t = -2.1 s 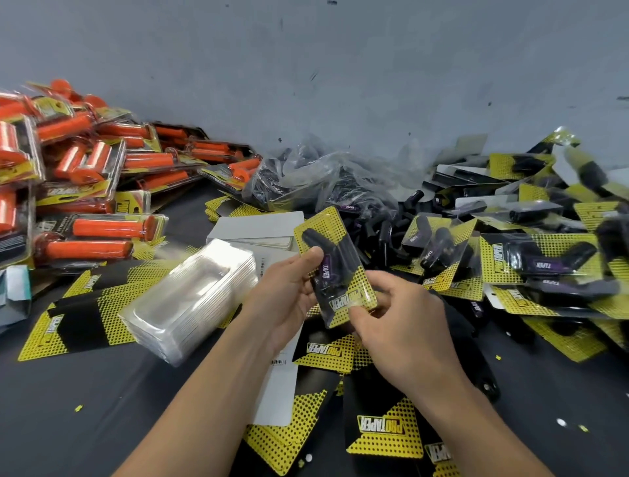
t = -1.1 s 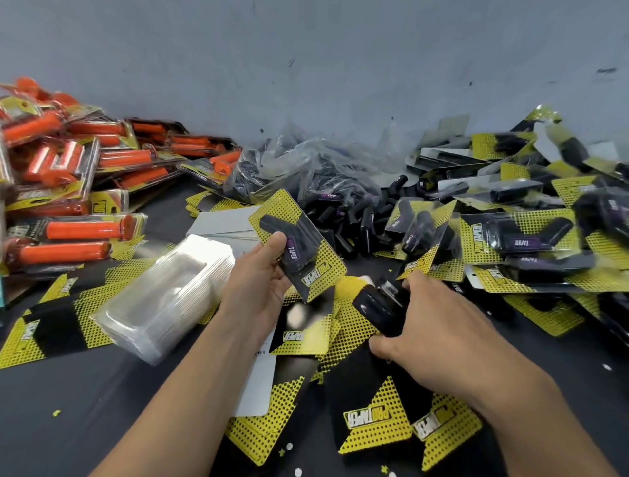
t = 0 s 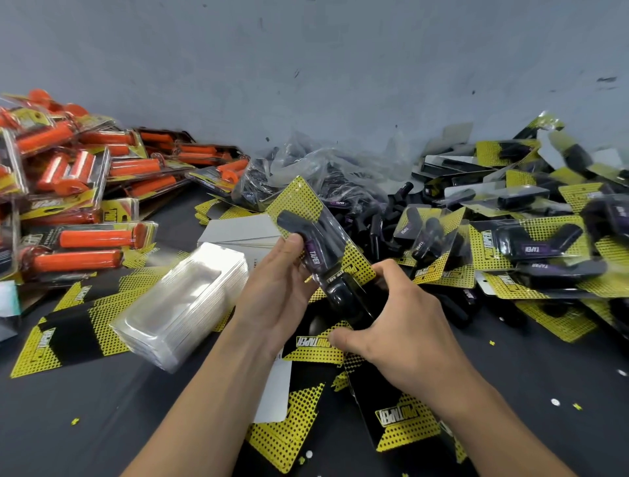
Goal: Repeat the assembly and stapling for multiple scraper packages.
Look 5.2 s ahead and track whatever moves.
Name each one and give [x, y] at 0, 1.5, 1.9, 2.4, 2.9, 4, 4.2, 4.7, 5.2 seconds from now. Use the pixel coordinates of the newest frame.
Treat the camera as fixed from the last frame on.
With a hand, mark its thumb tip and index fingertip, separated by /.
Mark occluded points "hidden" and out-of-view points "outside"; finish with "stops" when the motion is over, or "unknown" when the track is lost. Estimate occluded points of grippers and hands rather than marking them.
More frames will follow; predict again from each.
yellow and black scraper package: [320, 239] [323, 250] [328, 253] [338, 263] [362, 279] hidden hidden hidden hidden
black stapler: [360, 310] [389, 314] [412, 284] hidden hidden [434, 309] stops
stack of clear plastic blisters: [181, 305] [181, 305] [181, 305] [181, 305] [181, 305] [197, 302] [201, 299] [200, 302] [188, 306]
left hand: [300, 234]/[315, 230] [310, 242]/[322, 239] [308, 240]/[325, 239] [321, 247]/[331, 239] [316, 250]/[325, 249] [195, 269]/[191, 254] [193, 270]/[196, 247] [179, 277]/[183, 249] [174, 258]/[173, 257]
right hand: [324, 338]/[355, 278] [354, 341]/[369, 302] [375, 277]/[396, 262] [367, 283]/[379, 309] [389, 284]/[389, 304] [347, 311]/[341, 286] [349, 314]/[343, 289] [349, 319]/[341, 293] [349, 317]/[342, 294]

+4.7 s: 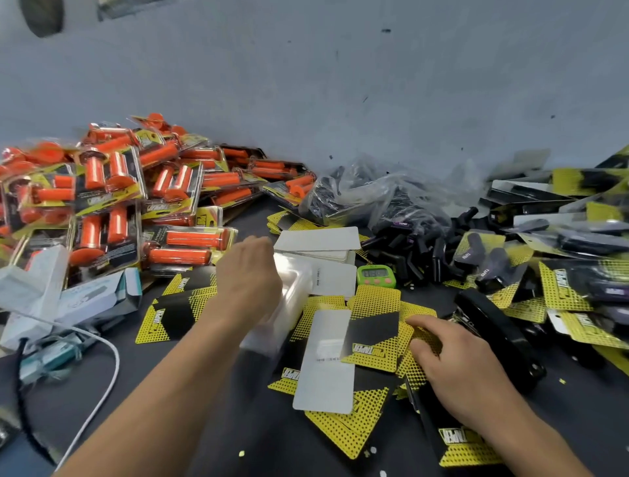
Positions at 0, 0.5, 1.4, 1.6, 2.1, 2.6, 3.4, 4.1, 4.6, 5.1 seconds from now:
clear plastic blister: hidden hidden [431, 314] [405, 304] [386, 288] [389, 292] [392, 293] [408, 311] [395, 333] [411, 293]
black angled scraper with purple label: hidden hidden hidden hidden hidden hidden [397, 297] [405, 321] [393, 342] [408, 314]
left hand: [261, 279]/[266, 255] [261, 263]/[260, 262] [422, 272]/[463, 283] [401, 259]/[418, 267] [381, 258]/[397, 266] [372, 258]/[393, 265] [383, 257]/[406, 275] [408, 272]/[427, 297] [405, 311]/[419, 285] [411, 287]/[409, 277]
right hand: [412, 335]/[404, 310] [412, 334]/[405, 312] [433, 301]/[451, 267] [447, 287]/[462, 268] [411, 270]/[417, 260] [420, 280]/[421, 280] [402, 309]/[402, 280] [430, 303]/[407, 291] [387, 324]/[423, 263] [395, 311]/[414, 280]

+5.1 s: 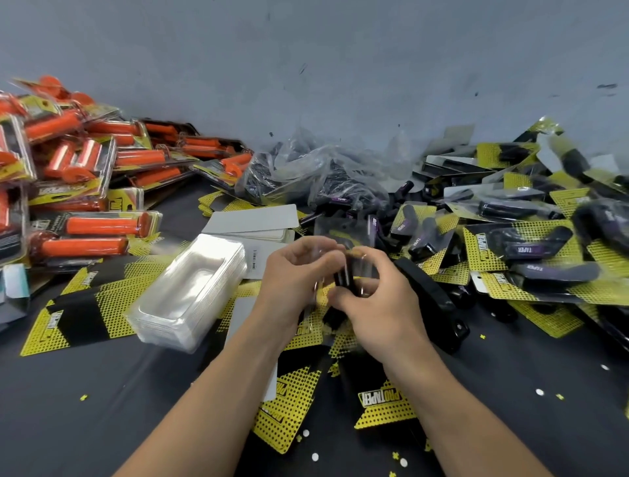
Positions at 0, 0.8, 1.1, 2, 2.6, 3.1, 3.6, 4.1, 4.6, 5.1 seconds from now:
clear plastic blister: [344, 266] [370, 252] [372, 248] [289, 245] [279, 245] [284, 242] [295, 239] [311, 234] [322, 228] [325, 237]
black angled scraper with purple label: [341, 287] [363, 269] [362, 255] [285, 240] [274, 240] [279, 246] [290, 241] [300, 234] [314, 230] [316, 240]
yellow and black card with white back: hidden hidden hidden [335, 300] [365, 246] [360, 277] [383, 253] [326, 305] [347, 291] [347, 300]
left hand: [343, 259]/[341, 249] [348, 274]/[350, 255] [340, 244]/[352, 233] [275, 227]/[316, 225] [262, 230]/[304, 229] [265, 232]/[306, 234] [269, 234]/[309, 234] [292, 234]/[318, 234] [295, 232]/[325, 238] [298, 254]/[302, 245]
right hand: [329, 286]/[347, 252] [374, 256]/[385, 242] [386, 254]/[405, 260] [298, 340]/[304, 293] [415, 232]/[405, 233] [371, 274]/[375, 278] [414, 257]/[404, 260] [340, 280]/[354, 287] [365, 269]/[353, 276] [372, 272]/[366, 300]

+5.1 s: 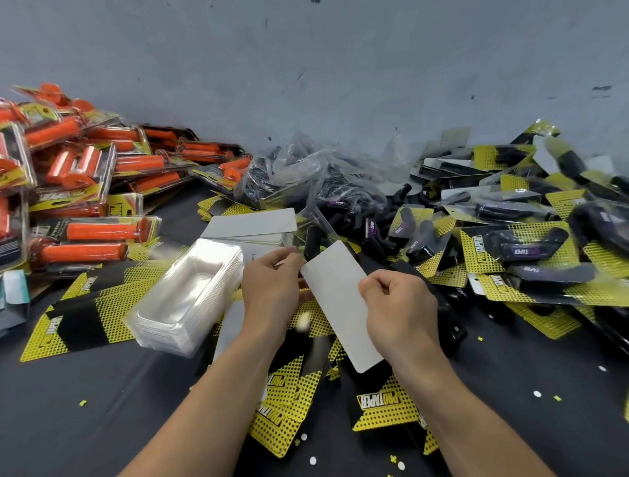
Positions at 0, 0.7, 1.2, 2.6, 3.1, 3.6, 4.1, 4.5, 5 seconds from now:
black stapler: [442, 313] [442, 313] [442, 313] [442, 313] [442, 313] [442, 313] [442, 313] [419, 301] [399, 291]
clear plastic blister: [322, 241] [327, 242] [340, 264] [336, 262] [334, 255] [322, 268] [325, 266] [315, 263] [311, 262]
black angled scraper with purple label: [313, 244] [330, 244] hidden hidden [334, 253] [318, 261] [321, 260] [311, 255] [310, 258]
yellow and black card with white back: [344, 303] [352, 303] [355, 287] [336, 264] [334, 260] [322, 268] [325, 266] [315, 263] [311, 262]
left hand: [296, 258]/[300, 249] [328, 295]/[310, 240] [343, 285]/[315, 234] [288, 254]/[291, 254] [288, 237]/[305, 246] [310, 263]/[312, 250] [313, 263]/[317, 248] [305, 259]/[307, 244] [307, 263]/[303, 246]
right hand: [369, 275]/[364, 304] [373, 276]/[367, 301] [369, 262]/[378, 303] [358, 291]/[352, 268] [361, 275]/[357, 259] [345, 293]/[346, 274] [346, 296]/[347, 312] [371, 257]/[379, 287] [388, 278]/[396, 299]

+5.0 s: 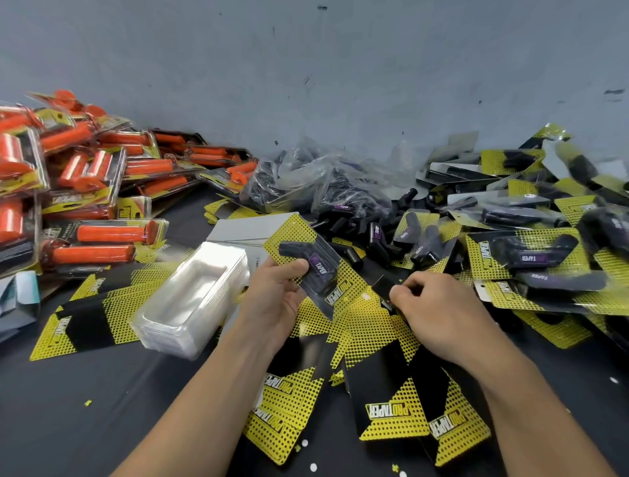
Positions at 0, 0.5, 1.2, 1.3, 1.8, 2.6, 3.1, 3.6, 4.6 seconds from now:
black stapler: [401, 297] [387, 311] [371, 315] [370, 316] [373, 320] [375, 322] [416, 313] [440, 315] [440, 315]
clear plastic blister: [314, 267] [311, 265] [310, 253] [309, 254] [321, 256] [328, 258] [313, 267] [332, 266] hidden
black angled scraper with purple label: [313, 263] [307, 260] [303, 249] [303, 251] [315, 255] [320, 257] [309, 260] [324, 258] hidden
yellow and black card with white back: [314, 267] [311, 265] [310, 253] [309, 254] [321, 256] [328, 258] [313, 267] [332, 266] hidden
left hand: [310, 267]/[306, 250] [304, 265]/[299, 249] [299, 255]/[302, 235] [300, 258]/[300, 234] [310, 261]/[313, 237] [316, 261]/[322, 242] [304, 260]/[304, 246] [320, 258]/[328, 244] [296, 247]/[302, 236]
right hand: [391, 283]/[400, 305] [357, 321]/[393, 286] [347, 318]/[345, 285] [349, 325]/[345, 287] [351, 313]/[347, 293] [355, 308]/[349, 295] [389, 280]/[390, 285] [341, 293]/[348, 305] [354, 298]/[348, 298]

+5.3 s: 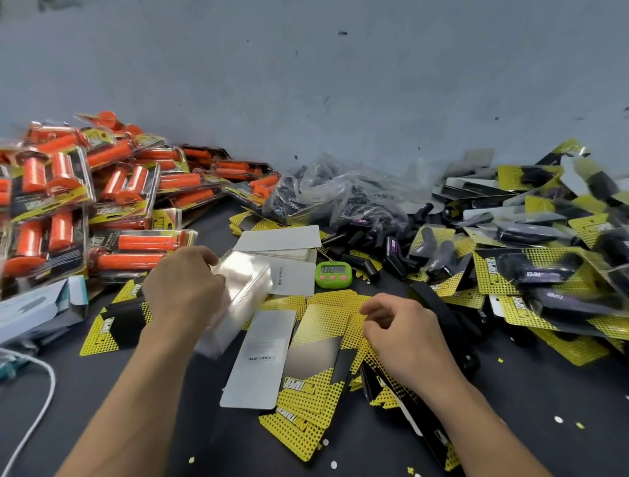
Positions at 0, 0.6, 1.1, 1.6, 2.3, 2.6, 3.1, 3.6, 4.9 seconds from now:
stack of clear plastic blisters: [234, 300] [219, 306] stops
clear plastic blister: hidden [298, 298] [359, 294] [312, 285] [315, 299] [316, 298] [335, 307] [345, 326] [340, 325]
black angled scraper with purple label: hidden hidden hidden hidden hidden [357, 240] [360, 303] [358, 330] [343, 319]
left hand: [218, 271]/[215, 255] [307, 257]/[301, 263] [349, 290]/[375, 272] [307, 278]/[329, 256] [312, 288]/[309, 268] [310, 285]/[308, 268] [325, 283]/[336, 272] [349, 288]/[361, 291] [339, 291]/[347, 300]
right hand: [367, 318]/[359, 314] [353, 292]/[350, 302] [373, 285]/[357, 306] [374, 311]/[361, 298] [371, 279]/[363, 260] [369, 246]/[370, 253] [387, 276]/[371, 292] [370, 293]/[368, 299] [361, 331]/[337, 307]

